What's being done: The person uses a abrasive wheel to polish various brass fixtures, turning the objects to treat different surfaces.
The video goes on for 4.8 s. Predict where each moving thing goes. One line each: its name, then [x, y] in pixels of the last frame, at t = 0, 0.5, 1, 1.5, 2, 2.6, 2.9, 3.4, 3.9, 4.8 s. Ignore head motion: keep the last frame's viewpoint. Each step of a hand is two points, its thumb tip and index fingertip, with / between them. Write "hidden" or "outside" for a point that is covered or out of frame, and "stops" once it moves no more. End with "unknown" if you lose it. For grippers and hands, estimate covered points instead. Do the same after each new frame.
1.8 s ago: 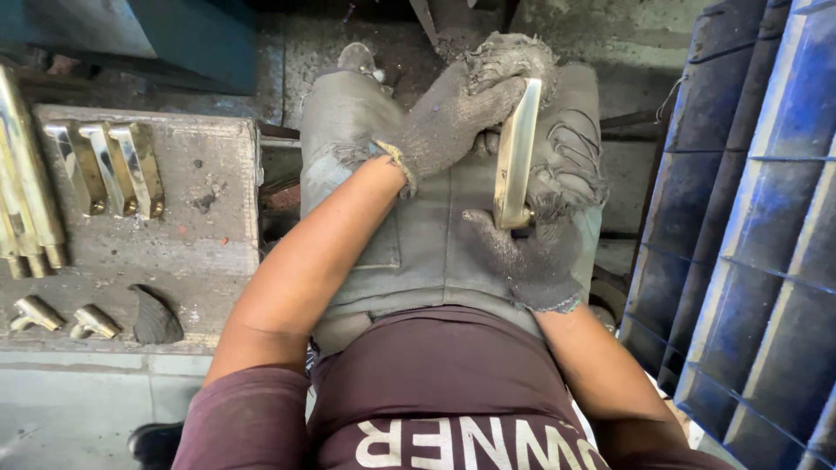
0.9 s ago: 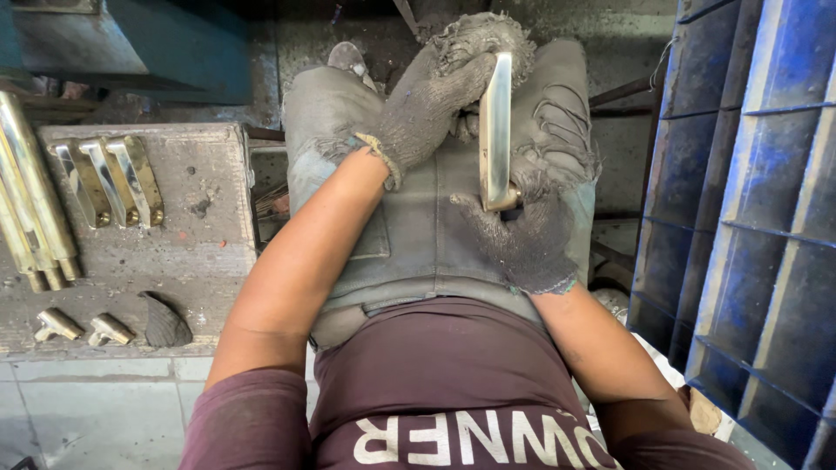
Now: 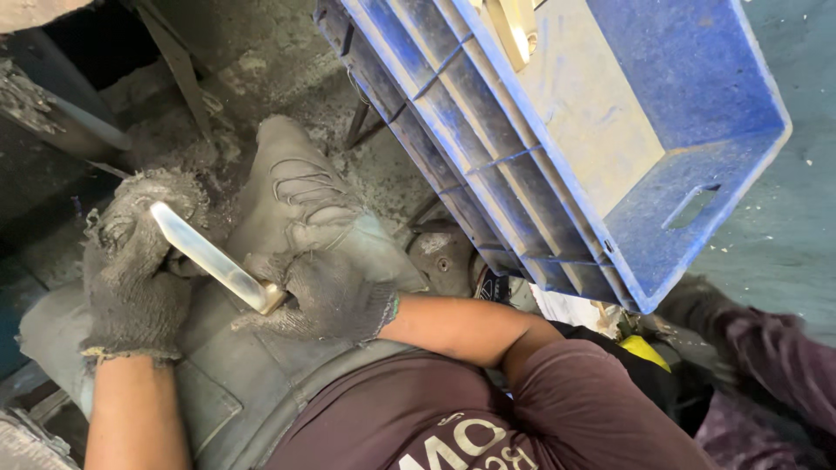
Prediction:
brass lever handle: [214, 258] [212, 218] [214, 183] [189, 199] [100, 199] [131, 174] [149, 145] [210, 113] [249, 116] [544, 53]
left hand: [179, 236]/[179, 203] [207, 210]/[198, 188] [199, 170]/[221, 163] [188, 199]/[197, 199] [55, 190]/[76, 175] [59, 162]/[56, 154] [2, 120]/[41, 112] [139, 96]/[107, 63] [190, 99]/[173, 67] [312, 64]/[301, 21]
right hand: [243, 329]/[267, 288] [209, 268]/[243, 238] [170, 209]/[196, 184] [164, 226]/[187, 206] [146, 246]/[153, 198] [229, 236]/[255, 201] [236, 211]/[245, 191] [269, 168]/[309, 107] [332, 155]/[311, 129] [584, 81]/[514, 18]

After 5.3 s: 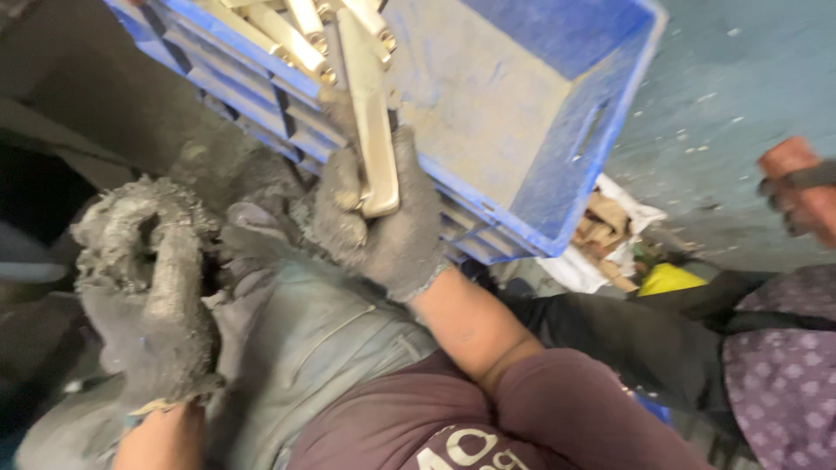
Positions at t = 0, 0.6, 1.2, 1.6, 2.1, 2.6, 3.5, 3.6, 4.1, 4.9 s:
brass lever handle: [370, 115] [254, 210] [176, 392] [143, 328] [174, 267] [186, 245] [210, 363] [203, 369] [214, 338] [221, 325]
left hand: [177, 232]/[151, 196] [187, 252]/[160, 217] [153, 350]/[132, 323] [85, 327]/[101, 314] [157, 259]/[166, 258] [175, 234]/[183, 224] [159, 364]/[168, 327] [140, 378]/[159, 341] [161, 339]/[174, 305] [179, 318]/[197, 294]
right hand: [416, 125]/[350, 192] [307, 192]/[225, 240] [189, 334]/[175, 396] [147, 305]/[137, 349] [153, 257]/[145, 288] [151, 245]/[144, 266] [218, 373]/[207, 377] [222, 386]/[212, 374] [215, 334]/[207, 349] [221, 326]/[209, 344]

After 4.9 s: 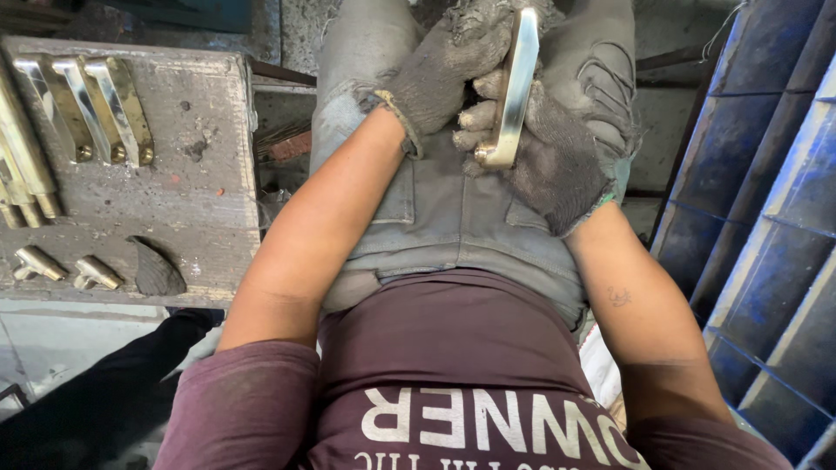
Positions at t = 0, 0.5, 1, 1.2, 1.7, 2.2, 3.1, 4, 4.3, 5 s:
brass lever handle: [515, 89] [521, 85] [519, 89] [518, 88] [524, 87] [527, 53] outside [473, 48] [477, 22] outside
left hand: [505, 33]/[527, 36] [506, 30]/[530, 39] [511, 37]/[531, 31] [508, 35]/[530, 24] [516, 31]/[537, 25] outside outside [450, 97]/[436, 51] [480, 78]/[452, 24] outside
right hand: [537, 93]/[485, 87] [533, 96]/[488, 84] [540, 97]/[489, 88] [540, 97]/[490, 87] [543, 92]/[492, 83] [556, 49]/[501, 55] outside outside/[481, 1] outside outside

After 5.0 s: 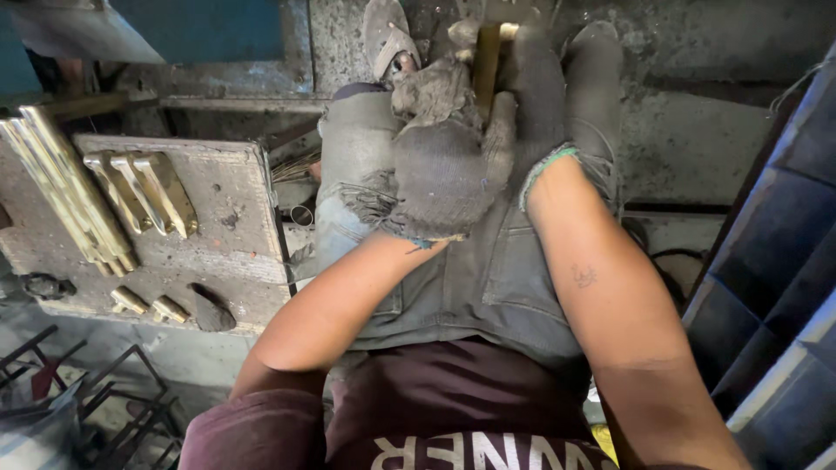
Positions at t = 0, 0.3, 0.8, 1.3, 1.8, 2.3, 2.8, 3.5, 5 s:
brass lever handle: [487, 65] [500, 48] [415, 367] [393, 347] [410, 327] [388, 324] [343, 319] [182, 275] [181, 224]
left hand: [508, 116]/[504, 107] [526, 73]/[492, 102] [451, 225]/[435, 173] [411, 226]/[407, 174] [406, 222]/[403, 166] [399, 218]/[405, 161] [416, 221]/[410, 170] [238, 253]/[236, 213] [235, 229]/[241, 239]
right hand: [525, 16]/[467, 34] [529, 18]/[495, 27] [577, 147]/[495, 102] [536, 215]/[490, 157] [536, 220]/[492, 161] [522, 228]/[490, 186] [519, 203]/[493, 149] [595, 65]/[579, 69] [567, 60]/[554, 60]

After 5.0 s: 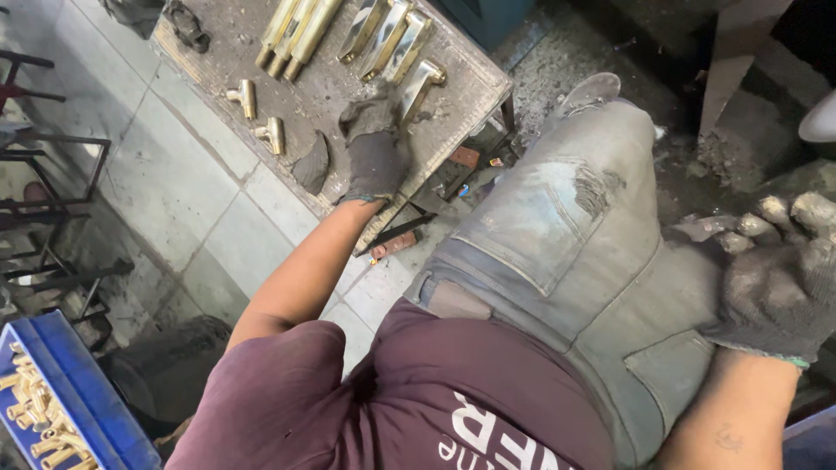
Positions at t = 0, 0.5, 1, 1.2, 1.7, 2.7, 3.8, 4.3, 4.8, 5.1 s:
brass lever handle: [415, 91] [422, 61] [454, 87] stops
brass lever handle: hidden hidden hidden hidden hidden outside outside outside [714, 332] [718, 364]
left hand: [407, 130]/[395, 140] [408, 106]/[401, 93] [540, 184]/[562, 153] [583, 120]/[632, 154] [662, 119]/[683, 128] [682, 130]/[683, 127] [686, 157]/[694, 150] [691, 224]/[698, 229] [648, 281]/[666, 266] [664, 318]/[709, 305]
right hand: [822, 238]/[797, 229] [821, 230]/[797, 220] [798, 229]/[781, 220] [743, 201]/[745, 236] outside outside outside outside [702, 386]/[783, 337] [724, 420]/[750, 364]

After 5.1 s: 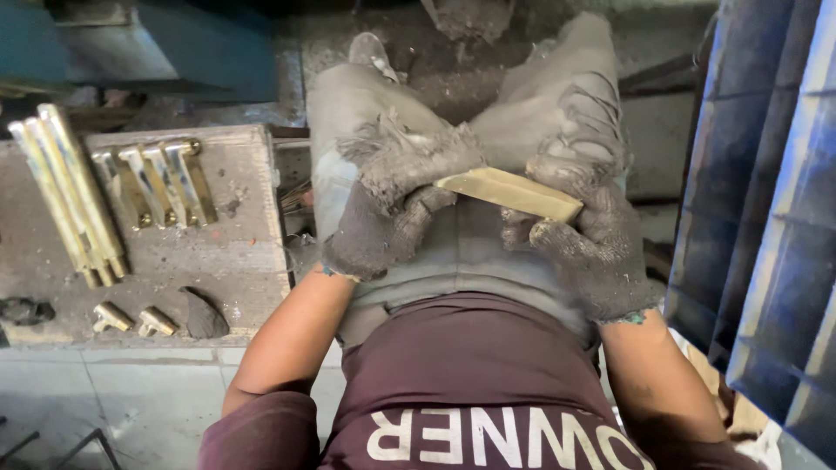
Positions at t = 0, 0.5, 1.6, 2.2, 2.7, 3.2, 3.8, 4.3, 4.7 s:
brass lever handle: [509, 193] [496, 185] [499, 181] [441, 47] [436, 42] [454, 43] [489, 8] [471, 1] [434, 21]
red polishing compound bar: outside outside outside outside outside [579, 72] [457, 70] [449, 43] [543, 36]
left hand: [451, 196]/[461, 160] [429, 210]/[438, 150] [444, 170]/[465, 164] [391, 31]/[399, 44] [385, 27]/[402, 35] [405, 27]/[422, 37] outside/[445, 27] [407, 5]/[425, 17] [385, 13]/[396, 19]
right hand: [540, 233]/[537, 168] [543, 211]/[529, 160] [539, 211]/[530, 156] unknown

